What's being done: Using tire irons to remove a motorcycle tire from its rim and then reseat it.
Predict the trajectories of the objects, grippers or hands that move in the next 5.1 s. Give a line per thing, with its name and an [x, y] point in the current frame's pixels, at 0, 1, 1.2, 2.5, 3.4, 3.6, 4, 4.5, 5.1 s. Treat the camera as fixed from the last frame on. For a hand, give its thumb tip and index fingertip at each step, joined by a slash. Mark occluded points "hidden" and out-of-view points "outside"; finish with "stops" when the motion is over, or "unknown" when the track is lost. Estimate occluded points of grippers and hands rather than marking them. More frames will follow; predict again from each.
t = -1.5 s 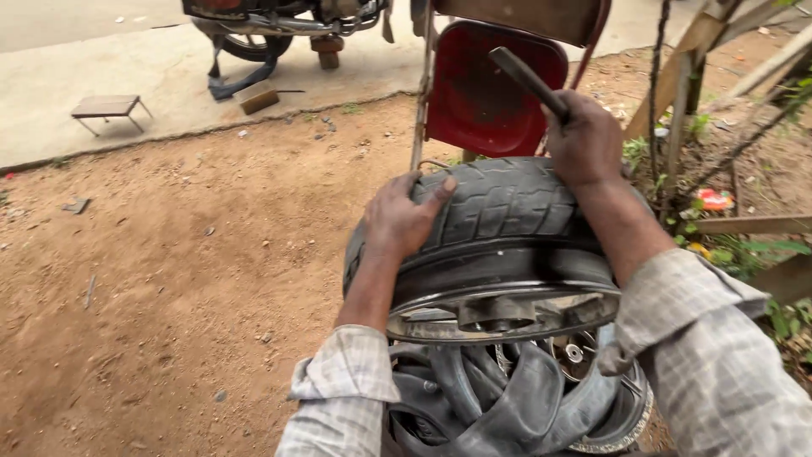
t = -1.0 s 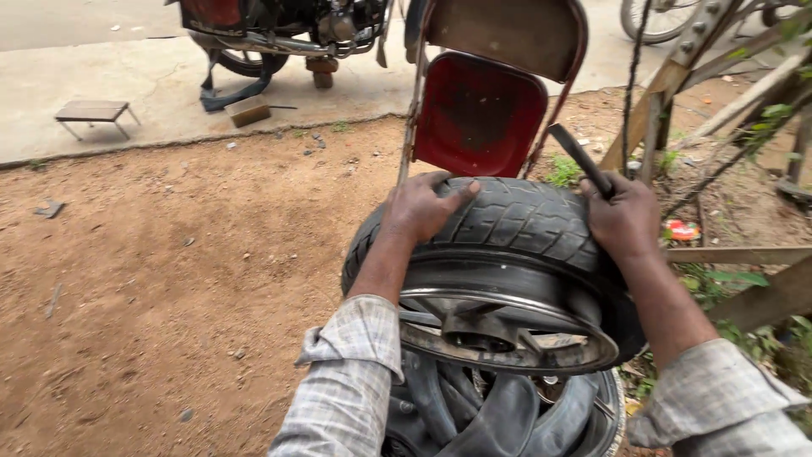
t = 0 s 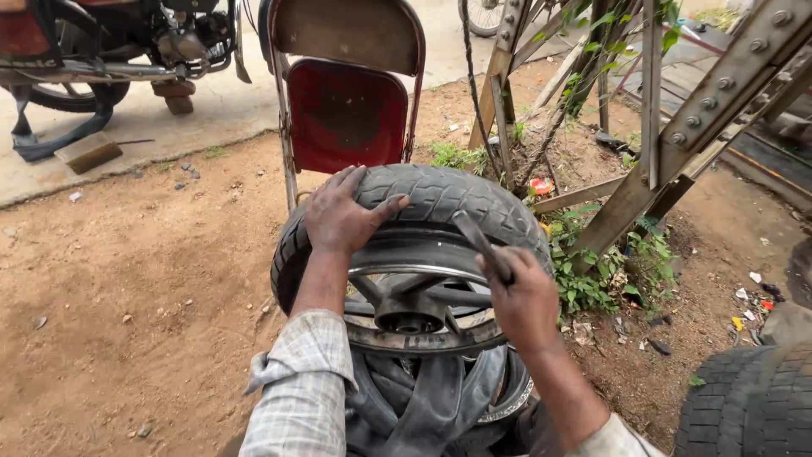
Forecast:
black motorcycle tire: [419, 209] [464, 208] [448, 205] [362, 237] [343, 234] [342, 234] [376, 255] [400, 231] [399, 236]
silver alloy wheel rim: [412, 298] [476, 308] [457, 312] [379, 356] [397, 348] [398, 350] [402, 377] [408, 350] [410, 348]
steel tire iron: [497, 264] [587, 279] [558, 264] [412, 298] [508, 313] [519, 315] [556, 321] [504, 338] [500, 354]
left hand: [409, 207]/[361, 169] [448, 234]/[370, 220] [395, 246]/[330, 236] [349, 309]/[312, 294] [379, 261]/[365, 288] [382, 262]/[371, 290] [419, 311]/[362, 322] [409, 310]/[360, 303] [376, 315]/[370, 303]
right hand: [481, 258]/[490, 246] [566, 261]/[563, 253] [534, 262]/[536, 254] [390, 302]/[395, 288] unknown

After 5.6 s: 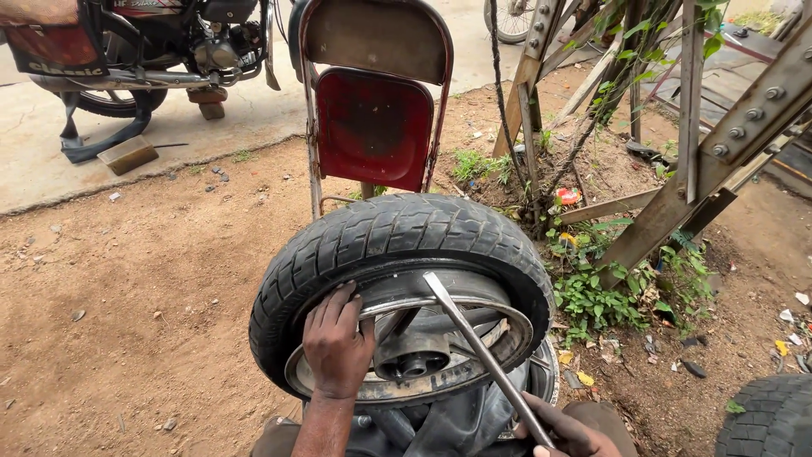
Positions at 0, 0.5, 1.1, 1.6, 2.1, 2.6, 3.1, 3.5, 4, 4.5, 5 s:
black motorcycle tire: [403, 235] [396, 232] [375, 238] [385, 243] [380, 246] [374, 240] [365, 236] [360, 239] [370, 247] [365, 249] [358, 246]
silver alloy wheel rim: [409, 343] [404, 344] [386, 350] [396, 355] [393, 350] [393, 342] [384, 340] [383, 346] [393, 355] stops
steel tire iron: [492, 366] [531, 364] [474, 351] [488, 344] [480, 212] [425, 162] [441, 195] [464, 246] [462, 193] [424, 180] [453, 179]
left hand: [368, 313]/[361, 301] [378, 304]/[378, 278] [408, 308]/[403, 290] [425, 315]/[414, 303] [429, 324]/[419, 309] [421, 325]/[412, 311] [411, 312]/[403, 301] [409, 311]/[398, 299] [398, 296]/[379, 287] [394, 293]/[375, 283] [431, 340]/[412, 334]
right hand: [538, 444]/[532, 396] [587, 442]/[558, 376] [529, 427]/[517, 401] [559, 401]/[544, 389] [540, 90]/[534, 108] [444, 20]/[442, 37] unknown

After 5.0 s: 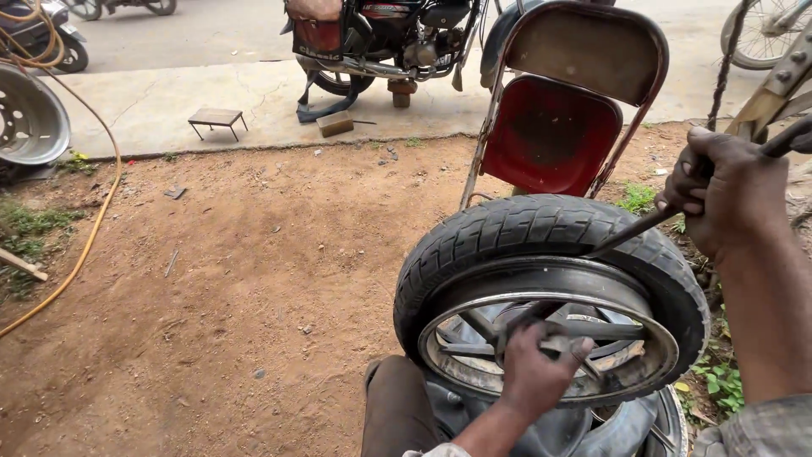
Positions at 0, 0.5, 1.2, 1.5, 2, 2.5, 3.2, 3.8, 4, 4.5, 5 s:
black motorcycle tire: [548, 231] [559, 244] [564, 249] [563, 243] [555, 247] [555, 249] [544, 255] [561, 241] [555, 245] [548, 251] [536, 259]
silver alloy wheel rim: [543, 333] [554, 349] [549, 345] [546, 340] [546, 345] [541, 350] [530, 350] [548, 336] [543, 339] [540, 349] [531, 357]
steel tire iron: [691, 197] [716, 219] outside [788, 258] [705, 177] [693, 180] [692, 197] [749, 317] [751, 317] [695, 188] [657, 188]
left hand: [589, 341]/[566, 329] [615, 339]/[595, 308] [630, 331]/[631, 318] [611, 328]/[608, 310] [595, 338]/[590, 319] [596, 344]/[591, 328] [583, 331]/[576, 314] [594, 312]/[588, 298] [590, 314]/[582, 299] [593, 337]/[589, 323] [586, 353]/[582, 340]
right hand: [703, 128]/[702, 163] [705, 157]/[706, 191] outside outside [743, 71]/[728, 106] [732, 73]/[719, 97] [738, 95]/[723, 133] outside/[799, 333] outside/[788, 343] [709, 89]/[709, 142] [672, 90]/[674, 111]

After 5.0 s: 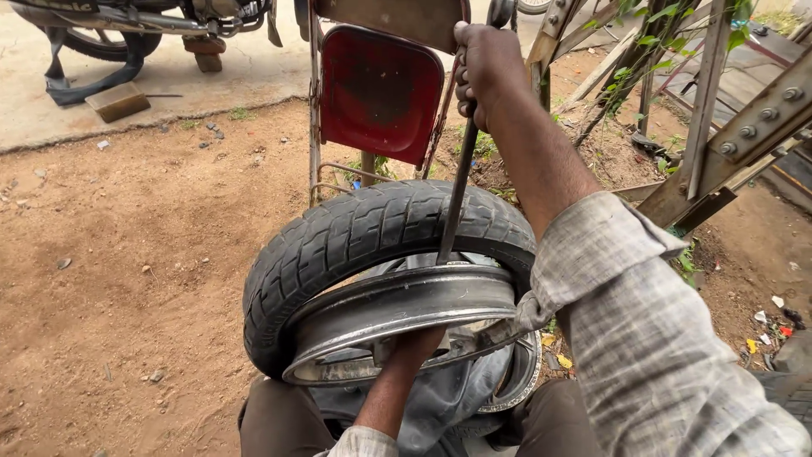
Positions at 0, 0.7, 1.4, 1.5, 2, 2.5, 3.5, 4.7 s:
steel tire iron: [469, 137] [480, 145] [494, 147] [505, 166] [489, 162] [478, 145] [476, 151] [469, 152]
left hand: [451, 302]/[445, 290] [461, 313]/[455, 295] [451, 302]/[447, 288] [447, 299]/[443, 284] [453, 300]/[447, 281] [459, 312]/[454, 288] [458, 318]/[454, 299] [455, 320]/[452, 305]
right hand: [460, 30]/[466, 54] [480, 38]/[486, 58] [503, 36]/[510, 80] [508, 68]/[509, 119] [484, 63]/[487, 110] [466, 57]/[477, 77] [468, 74]/[477, 85] [461, 80]/[468, 88]

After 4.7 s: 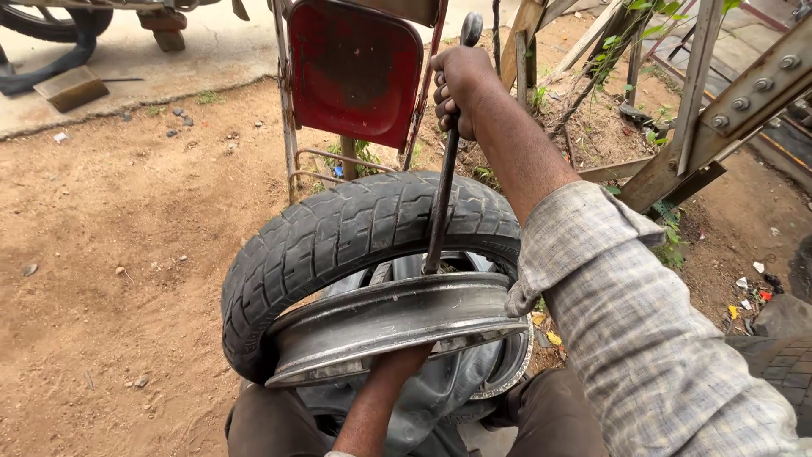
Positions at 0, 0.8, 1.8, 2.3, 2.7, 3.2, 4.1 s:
black motorcycle tire: [374, 222] [356, 195] [372, 179] [362, 177] [348, 173] [392, 177] [425, 168]
silver alloy wheel rim: [396, 328] [395, 304] [403, 284] [388, 287] [399, 276] [416, 274] [442, 274]
steel tire iron: [450, 146] [437, 114] [429, 105] [419, 109] [416, 102] [407, 107] [424, 101]
left hand: [441, 323]/[436, 306] [436, 204]/[407, 240] [428, 200]/[407, 239] [419, 195]/[399, 233] [435, 177]/[393, 185] [429, 134]/[401, 152] [439, 130]/[417, 143]
right hand: [438, 62]/[446, 73] [420, 32]/[432, 44] [409, 29]/[422, 43] [412, 14]/[424, 31] [410, 12]/[412, 32] [402, 11]/[407, 26] outside/[764, 56]

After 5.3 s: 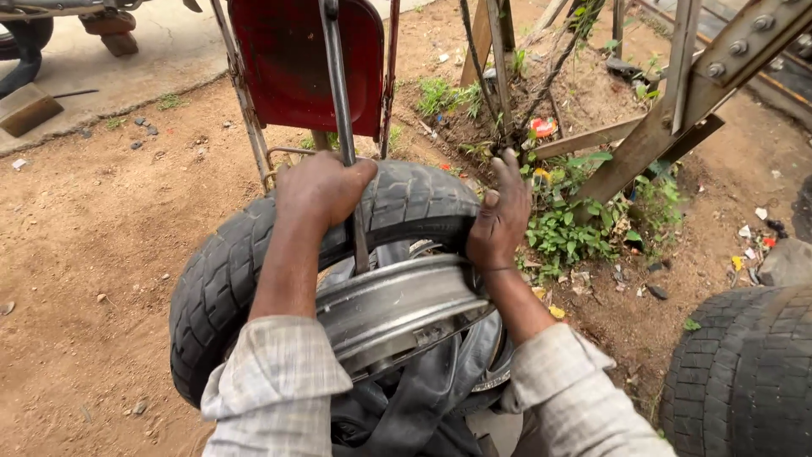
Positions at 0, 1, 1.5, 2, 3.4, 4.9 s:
black motorcycle tire: [349, 216] [271, 251] [263, 281] [262, 299] [271, 276] [293, 307]
silver alloy wheel rim: [387, 317] [350, 333] [318, 398] [336, 413] [309, 397] [321, 420]
steel tire iron: [345, 133] [355, 144] [356, 162] [380, 161] [215, 232] [347, 209]
left hand: [364, 169]/[346, 188] [384, 186]/[348, 184] [256, 366]/[256, 357] [235, 347]/[254, 382] [254, 327]/[272, 355] [335, 350]/[336, 374]
right hand: [489, 194]/[496, 162] outside [321, 24]/[335, 7] [362, 39]/[367, 31] [94, 54]/[96, 29] [289, 47]/[292, 32]

